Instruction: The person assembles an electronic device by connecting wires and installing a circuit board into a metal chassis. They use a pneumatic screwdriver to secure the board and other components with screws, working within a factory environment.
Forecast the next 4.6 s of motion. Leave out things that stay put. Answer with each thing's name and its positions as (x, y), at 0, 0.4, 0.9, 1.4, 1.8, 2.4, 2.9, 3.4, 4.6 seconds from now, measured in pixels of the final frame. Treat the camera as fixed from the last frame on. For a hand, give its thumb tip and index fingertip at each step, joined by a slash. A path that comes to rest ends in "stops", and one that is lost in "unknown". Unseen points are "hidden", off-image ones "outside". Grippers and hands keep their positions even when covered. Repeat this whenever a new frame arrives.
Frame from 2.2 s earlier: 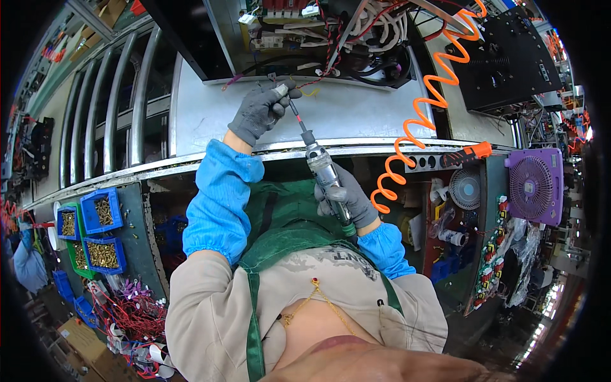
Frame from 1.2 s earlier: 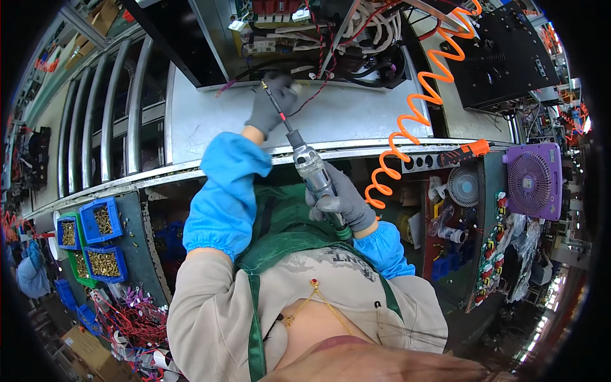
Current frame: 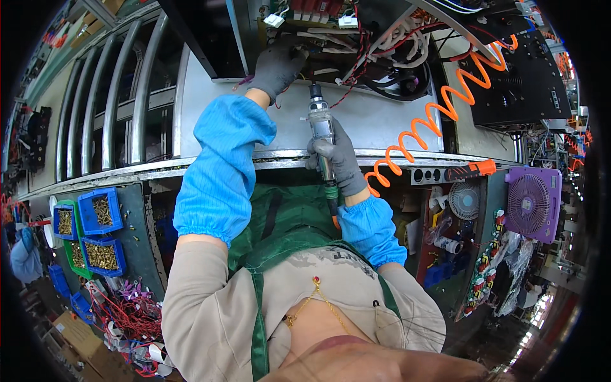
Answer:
pneumatic screwdriver: (322, 129) (319, 138) (313, 139) (311, 138) (300, 125) (300, 124) (294, 117) (295, 119) (338, 158)
yellow ground wire: (302, 75) (300, 73) (291, 74) (290, 70) (292, 68) (295, 66) (301, 69) (299, 70) hidden
left hand: (305, 52)/(300, 43) (297, 49)/(296, 42) (299, 50)/(292, 42) (288, 55)/(289, 44) (286, 44)/(284, 36) (278, 46)/(278, 35) (289, 46)/(284, 36) (289, 46)/(284, 38) (296, 49)/(296, 42)
right hand: (316, 145)/(316, 119) (310, 155)/(316, 123) (304, 157)/(310, 127) (299, 159)/(311, 125) (286, 149)/(309, 105) (289, 138)/(310, 97) (281, 136)/(305, 96) (280, 133)/(308, 95) (336, 181)/(347, 133)

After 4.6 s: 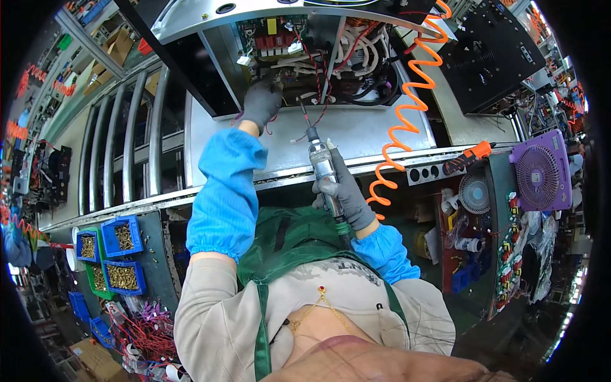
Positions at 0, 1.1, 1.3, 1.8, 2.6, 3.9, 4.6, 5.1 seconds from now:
pneumatic screwdriver: (324, 169) (339, 178) (346, 183) (398, 172) (446, 143) (478, 87) (465, 84) (465, 82)
brass screw: hidden (298, 98) (304, 103) (373, 69) (450, 29) hidden hidden hidden
left hand: (276, 83)/(275, 77) (296, 91)/(305, 101) (303, 94)/(311, 104) (378, 61)/(379, 77) (413, 18)/(416, 11) (397, 13)/(391, 10) (403, 38)/(399, 14) (400, 36)/(394, 16)
right hand: (323, 188)/(330, 146) (340, 208)/(342, 154) (353, 212)/(347, 159) (401, 211)/(400, 148) (453, 182)/(449, 120) (483, 103)/(462, 56) (453, 98)/(445, 48) (454, 80)/(442, 34)

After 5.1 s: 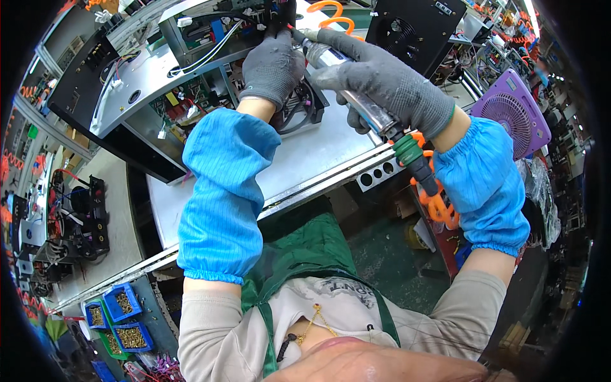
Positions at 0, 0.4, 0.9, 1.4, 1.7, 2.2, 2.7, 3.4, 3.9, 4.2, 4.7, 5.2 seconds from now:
pneumatic screwdriver: (344, 76) (345, 74) (336, 80) (349, 81) (350, 86) (334, 93) (326, 158) (358, 166) (368, 152) (375, 98) (372, 86) (365, 76)
brass screw: hidden hidden hidden hidden hidden hidden hidden (277, 72) (286, 53) (294, 7) outside hidden
left hand: (295, 55)/(285, 38) (306, 55)/(291, 37) (251, 167)/(247, 140) (116, 338)/(115, 338) (118, 328)/(120, 332) (104, 331)/(104, 334) (149, 170)/(152, 154) (266, 76)/(277, 61) (275, 50)/(289, 35) (291, 42)/(282, 14) (296, 34)/(274, 11) (293, 32)/(274, 4)
right hand: (318, 83)/(310, 39) (326, 84)/(315, 46) (333, 81)/(325, 44) (344, 93)/(348, 51) (340, 99)/(344, 53) (326, 110)/(329, 59) (337, 200)/(321, 124) (368, 208)/(352, 137) (384, 193)/(360, 117) (385, 131)/(365, 66) (382, 111)/(360, 54) (377, 107)/(349, 54)

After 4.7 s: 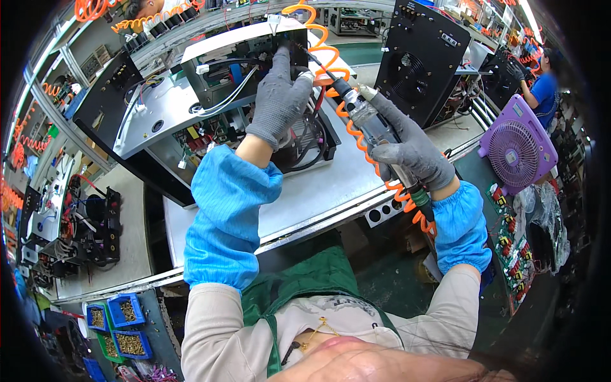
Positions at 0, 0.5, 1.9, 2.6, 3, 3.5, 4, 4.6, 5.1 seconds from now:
pneumatic screwdriver: (373, 129) (366, 120) (360, 109) (351, 115) (351, 136) (278, 255) (274, 231) (283, 241) (282, 242)
left hand: (306, 77)/(286, 53) (303, 75)/(286, 46) (324, 82)/(325, 72) (253, 181)/(259, 172) (234, 213)/(235, 206) (259, 215)/(269, 216) (236, 221)/(238, 214) stops
right hand: (381, 154)/(363, 97) (376, 151)/(353, 98) (357, 141)/(344, 95) (332, 119)/(321, 80) (346, 158)/(347, 104) (275, 266)/(276, 238) (268, 244)/(277, 208) (277, 257)/(286, 222) (277, 259)/(283, 224)

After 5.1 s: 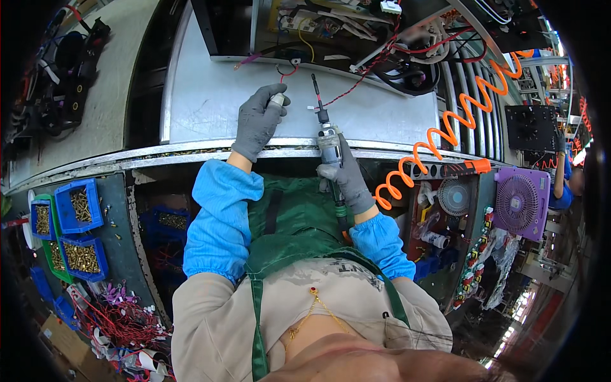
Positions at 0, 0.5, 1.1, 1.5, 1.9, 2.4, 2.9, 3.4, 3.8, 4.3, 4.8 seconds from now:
pneumatic screwdriver: (330, 153) (327, 116) (324, 110) (315, 106) (315, 109) (325, 143) (351, 113) stops
right hand: (321, 172)/(336, 131) (318, 141)/(339, 93) (321, 126)/(331, 86) (310, 115)/(323, 85) (341, 108)/(308, 94) (327, 146)/(330, 123) (357, 125)/(357, 94) (350, 121)/(355, 94) stops

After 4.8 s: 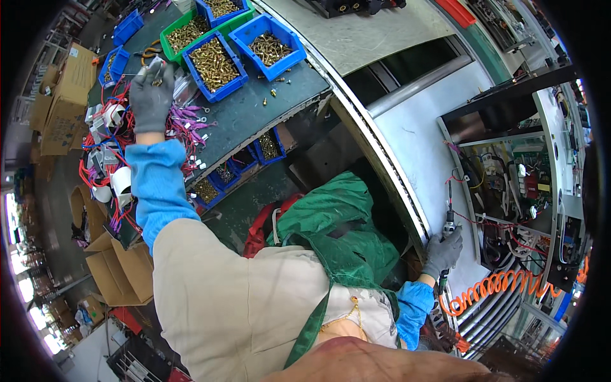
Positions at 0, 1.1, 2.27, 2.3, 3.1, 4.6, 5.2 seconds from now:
pneumatic screwdriver: (449, 232) (453, 244) (454, 240) (456, 240) (463, 247) stops
small component with purple ring terminals: (156, 69) (418, 197) (422, 190) (422, 191) (416, 206) hidden (423, 191)
left hand: (165, 71)/(168, 66) (425, 184)/(430, 185) (421, 197)/(424, 189) (419, 199)/(424, 191) (412, 192)/(414, 190) (414, 196)/(416, 193) (427, 185)/(424, 187)
right hand: (442, 236)/(461, 226) (421, 205)/(417, 198) (447, 255)/(462, 243) (449, 253)/(463, 242) (430, 216)/(426, 210) (421, 196)/(424, 193) (449, 184)/(448, 177)

